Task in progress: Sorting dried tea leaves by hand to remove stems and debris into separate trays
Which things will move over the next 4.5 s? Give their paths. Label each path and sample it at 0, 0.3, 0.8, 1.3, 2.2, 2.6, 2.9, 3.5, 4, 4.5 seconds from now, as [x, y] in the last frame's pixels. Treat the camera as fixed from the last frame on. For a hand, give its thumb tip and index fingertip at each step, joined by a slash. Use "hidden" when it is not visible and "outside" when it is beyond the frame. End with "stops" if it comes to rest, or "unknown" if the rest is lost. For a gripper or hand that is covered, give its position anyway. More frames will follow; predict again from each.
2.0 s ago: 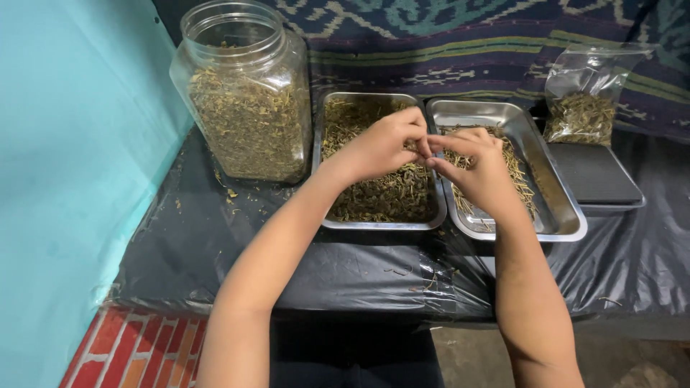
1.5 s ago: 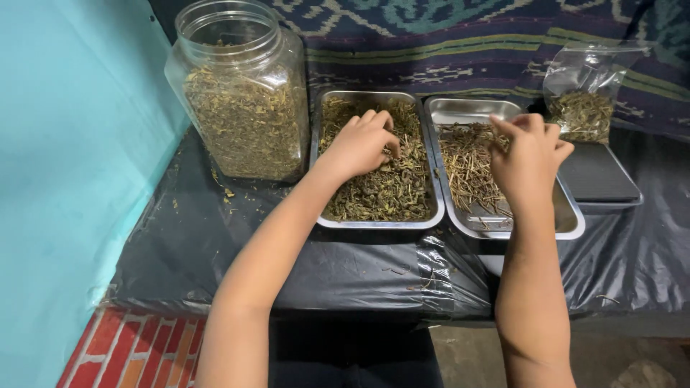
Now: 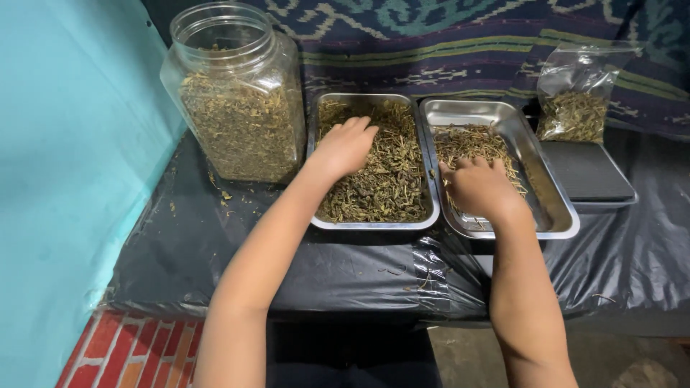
left hand: [358, 155]/[374, 132] [407, 185]/[422, 178] [416, 198]/[428, 169] [371, 165]/[375, 156] [390, 172]/[391, 172] [393, 193]/[404, 195] [399, 194]/[402, 187] [410, 169]/[404, 167] [367, 169]/[353, 175] [370, 158]/[369, 160]
right hand: [451, 187]/[445, 181] [452, 187]/[436, 184] [458, 177]/[440, 174] [448, 171]/[442, 157] [443, 174]/[440, 154] [440, 173]/[439, 155] [439, 175]/[438, 155] [419, 166]/[421, 163] [489, 148]/[493, 113] [491, 148]/[492, 109]

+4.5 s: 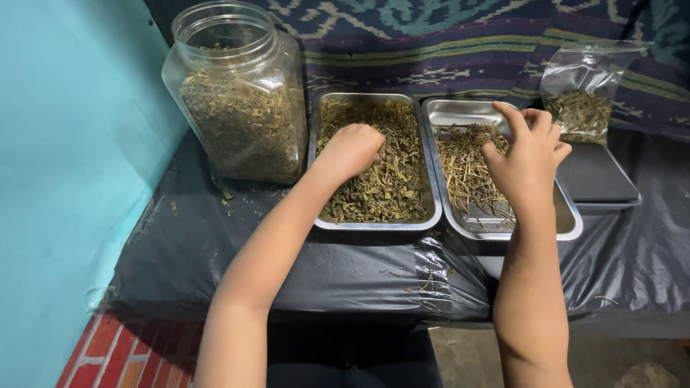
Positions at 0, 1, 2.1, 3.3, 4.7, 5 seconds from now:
left hand: [371, 156]/[370, 159] [385, 181]/[398, 184] [404, 198]/[419, 197] [389, 153]/[400, 146] [383, 140]/[386, 144] [372, 135]/[391, 127]
right hand: [493, 146]/[495, 107] [447, 156]/[441, 153] [476, 146]/[484, 113] [466, 153]/[470, 127] [461, 154]/[466, 126] [459, 155]/[466, 125]

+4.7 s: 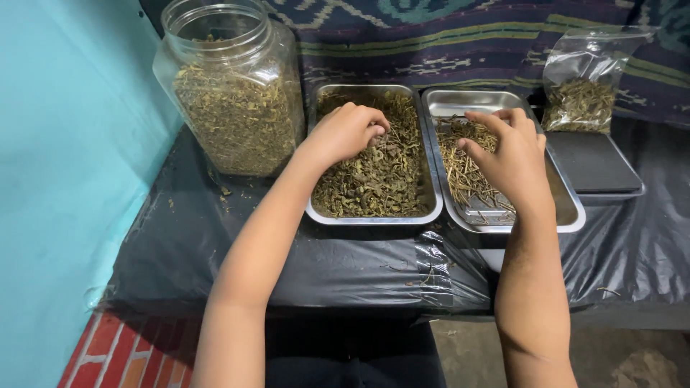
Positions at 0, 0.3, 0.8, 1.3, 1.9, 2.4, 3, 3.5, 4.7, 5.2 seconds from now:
thin dried tea stem: hidden hidden hidden [384, 158] [411, 154] [419, 155] [419, 151] hidden hidden hidden
left hand: [382, 133]/[385, 136] [371, 128]/[390, 119] [386, 153]/[384, 147] [384, 157]/[380, 155] [412, 158]/[405, 152] [405, 138]/[410, 131] [419, 152]/[418, 145] [382, 157]/[397, 145] [400, 158]/[399, 157] [418, 161]/[408, 159]
right hand: [462, 146]/[467, 117] [460, 147]/[467, 116] [459, 148]/[464, 119] [457, 148]/[462, 120] [413, 162]/[414, 158] [420, 161]/[414, 155] [418, 159]/[419, 151] [431, 161]/[429, 144] [429, 156]/[428, 147] [426, 151]/[428, 150]

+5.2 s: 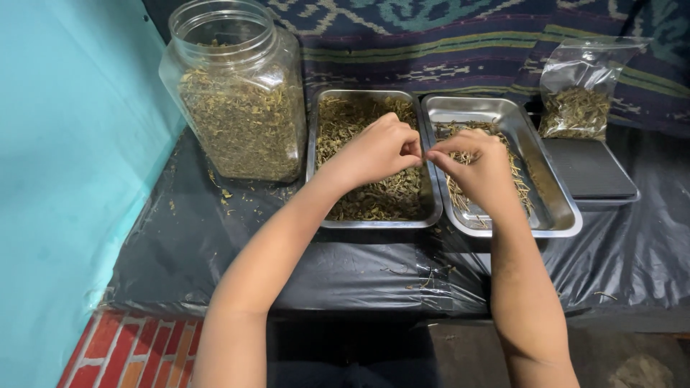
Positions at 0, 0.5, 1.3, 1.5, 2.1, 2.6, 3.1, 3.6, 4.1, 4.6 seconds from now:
left hand: [419, 165]/[409, 164] [364, 178]/[368, 161] [388, 190]/[405, 169] [380, 141]/[390, 128] [393, 198]/[391, 184] [405, 175]/[398, 172] [400, 196]/[403, 189] [391, 188]/[393, 186] [398, 197]/[392, 195] [400, 175]/[399, 173]
right hand: [427, 156]/[429, 155] [472, 149]/[482, 121] [466, 148]/[477, 123] [469, 144]/[480, 122] [463, 147]/[472, 126] [438, 156]/[442, 150] [468, 152]/[473, 137] [464, 151]/[471, 127] [457, 151]/[466, 127] [441, 158]/[442, 141]

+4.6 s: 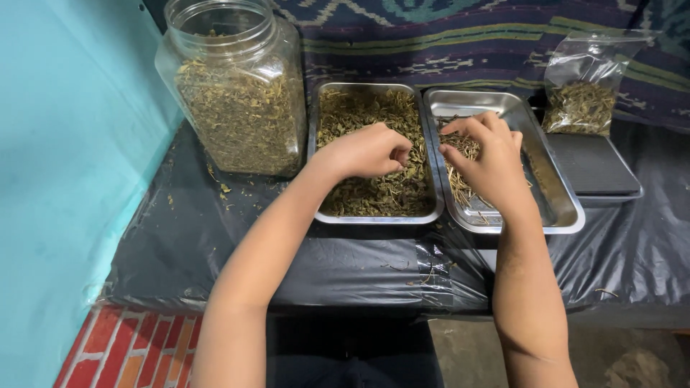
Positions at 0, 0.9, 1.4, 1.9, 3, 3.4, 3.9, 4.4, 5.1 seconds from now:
left hand: [401, 169]/[400, 168] [406, 193]/[405, 189] [388, 184]/[389, 185] [395, 191]/[393, 191] [416, 167]/[424, 157] [404, 174]/[407, 162] [422, 156]/[422, 147] [431, 152]/[434, 145] [396, 164]/[407, 171]
right hand: [442, 153]/[444, 135] [456, 158]/[460, 162] [440, 172]/[440, 165] [437, 172]/[437, 163] [482, 141]/[486, 130] [481, 140]/[486, 120] [463, 145]/[461, 134] [434, 161]/[433, 157] [482, 145]/[479, 135]

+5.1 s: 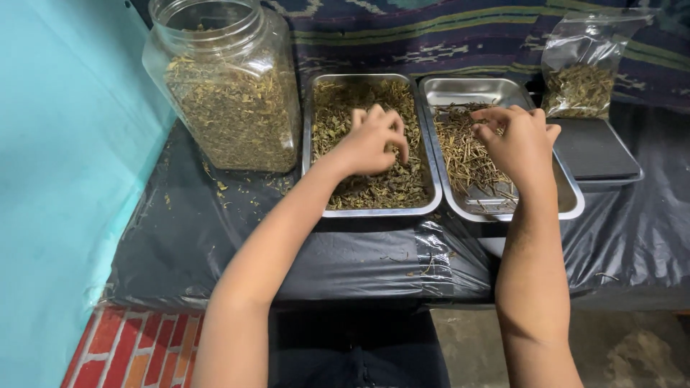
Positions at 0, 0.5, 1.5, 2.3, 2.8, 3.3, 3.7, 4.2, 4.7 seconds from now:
thin dried tea stem: hidden hidden hidden hidden [398, 147] [430, 146] hidden hidden hidden
left hand: [392, 154]/[403, 161] [385, 148]/[385, 157] [413, 148]/[405, 144] [375, 161]/[380, 162] [404, 147]/[395, 141] [427, 148]/[418, 144] [410, 160]/[408, 158] [409, 165]/[410, 156] [393, 128]/[404, 122]
right hand: [478, 131]/[474, 121] [472, 132]/[472, 125] [425, 149]/[424, 143] [475, 123]/[479, 127] [476, 113]/[495, 111] [436, 149]/[443, 152] [472, 128]/[483, 117] [455, 133]/[464, 123] [454, 133]/[463, 123]

